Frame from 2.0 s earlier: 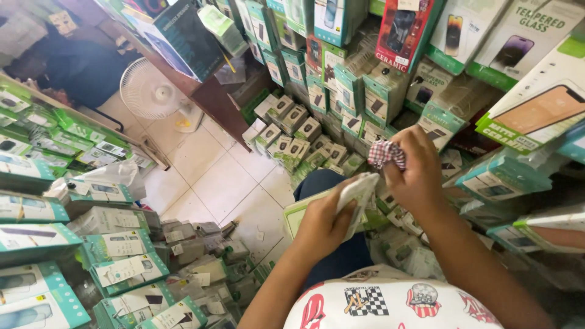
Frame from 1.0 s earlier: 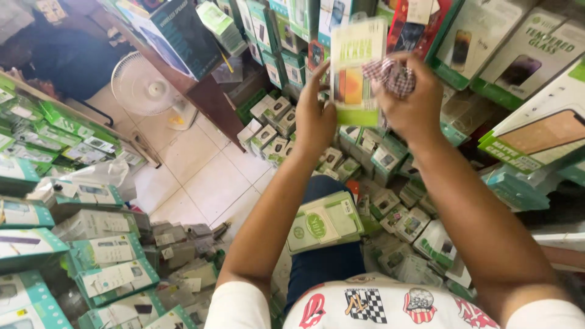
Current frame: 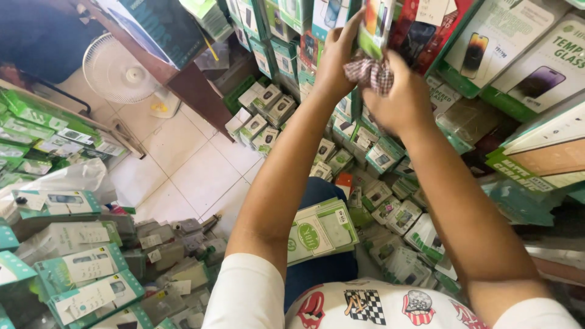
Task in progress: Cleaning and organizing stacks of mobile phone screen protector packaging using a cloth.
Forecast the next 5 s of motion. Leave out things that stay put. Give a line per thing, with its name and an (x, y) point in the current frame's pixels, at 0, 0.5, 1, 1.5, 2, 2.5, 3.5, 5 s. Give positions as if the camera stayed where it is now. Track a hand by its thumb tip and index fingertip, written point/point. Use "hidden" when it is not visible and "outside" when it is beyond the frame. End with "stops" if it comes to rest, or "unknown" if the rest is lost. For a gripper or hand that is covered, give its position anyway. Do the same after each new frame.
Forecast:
red and white checkered cloth: (369, 74) (404, 254) (400, 257) (396, 229) (381, 232) (416, 232) (411, 252) (410, 246)
green HBK screen protector package: (316, 232) (316, 232) (316, 232) (316, 232) (312, 243) (325, 244) (367, 189) (350, 194)
right hand: (372, 90)/(386, 54) (395, 252)/(403, 237) (394, 256)/(396, 241) (387, 247)/(390, 225) (375, 248)/(368, 220) (401, 241)/(399, 215) (408, 236)/(397, 215) (396, 253)/(397, 237)

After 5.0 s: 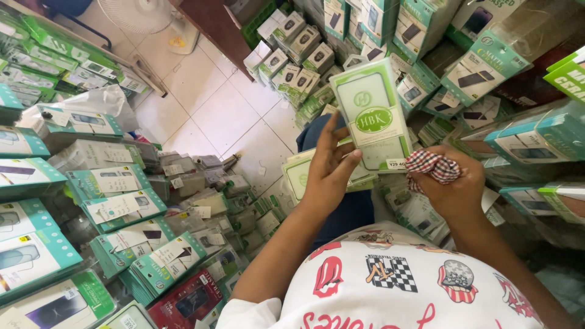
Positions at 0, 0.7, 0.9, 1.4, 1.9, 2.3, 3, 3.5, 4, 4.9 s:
red and white checkered cloth: (431, 167) (435, 169) (434, 170) (436, 169) (391, 167) (343, 150) (356, 116) (393, 81) (388, 106) (394, 95)
green HBK screen protector package: (373, 117) (387, 119) (387, 119) (389, 116) (353, 104) (331, 100) (351, 95) (368, 107) (364, 113) (371, 107)
left hand: (357, 155)/(337, 112) (361, 152)/(357, 123) (360, 152)/(356, 124) (365, 154)/(362, 133) (337, 98)/(381, 102) (295, 94)/(338, 85) (319, 91)/(360, 86) (349, 99)/(383, 98) (350, 107)/(358, 94) (368, 115)/(394, 118)
right hand: (415, 175)/(420, 157) (421, 169)/(427, 159) (420, 168)/(426, 160) (420, 168)/(428, 157) (378, 169)/(383, 149) (342, 154)/(340, 139) (340, 115)/(349, 101) (360, 101)/(381, 72) (371, 123)/(385, 90) (381, 97)/(388, 77)

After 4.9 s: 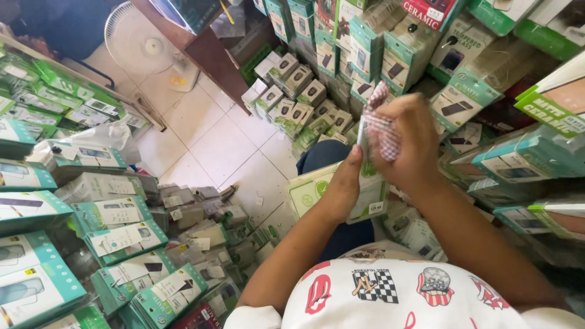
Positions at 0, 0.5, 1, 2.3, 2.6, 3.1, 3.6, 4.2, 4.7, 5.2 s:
red and white checkered cloth: (380, 126) (407, 133) (464, 121) (464, 136) (431, 142) (431, 168) (419, 167) (434, 165) (430, 169) (431, 162)
green HBK screen protector package: (363, 137) (385, 165) (351, 164) (386, 169) (389, 178) (382, 174) (372, 160) (382, 169) (385, 180) (380, 178)
left hand: (360, 143)/(383, 146) (378, 175)/(391, 154) (357, 164)/(352, 144) (367, 192)/(367, 189) (372, 200)/(368, 199) (388, 209)/(361, 171) (362, 178)/(366, 145) (365, 185)/(377, 154) (372, 193)/(381, 164) (364, 191)/(367, 164)
right hand: (370, 128)/(374, 111) (408, 122)/(407, 123) (502, 90)/(463, 108) (492, 127)/(475, 124) (425, 141)/(430, 143) (405, 173)/(414, 139) (403, 154)/(413, 146) (411, 149)/(425, 140) (398, 166)/(404, 150) (407, 155)/(412, 141)

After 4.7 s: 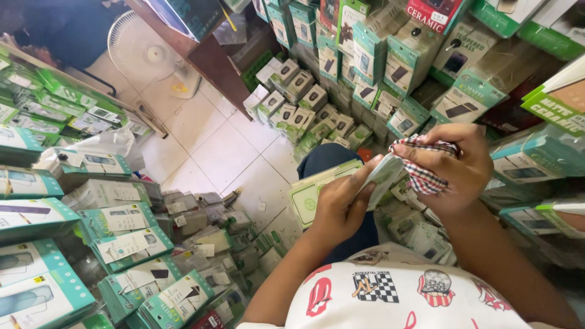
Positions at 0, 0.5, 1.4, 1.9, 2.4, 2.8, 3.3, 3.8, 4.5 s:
red and white checkered cloth: (425, 164) (427, 157) (407, 99) outside (409, 57) (414, 194) (430, 207) (433, 203) hidden
green HBK screen protector package: (381, 176) (377, 174) (373, 69) outside outside outside hidden hidden hidden
green HBK screen protector package: (315, 195) (315, 195) (315, 195) (315, 195) (315, 195) (315, 195) (315, 195) (315, 195) (291, 153)
left hand: (369, 189)/(377, 160) (362, 188)/(363, 160) (350, 107)/(341, 75) outside (367, 17)/outside outside outside (354, 180)/(347, 143) (330, 216)/(325, 171)
right hand: (394, 162)/(399, 146) (403, 151)/(407, 137) (385, 94)/(395, 78) outside (401, 57)/(415, 33) (410, 189)/(414, 172) (420, 199)/(426, 187) (418, 185)/(423, 183) (436, 259)/(420, 247)

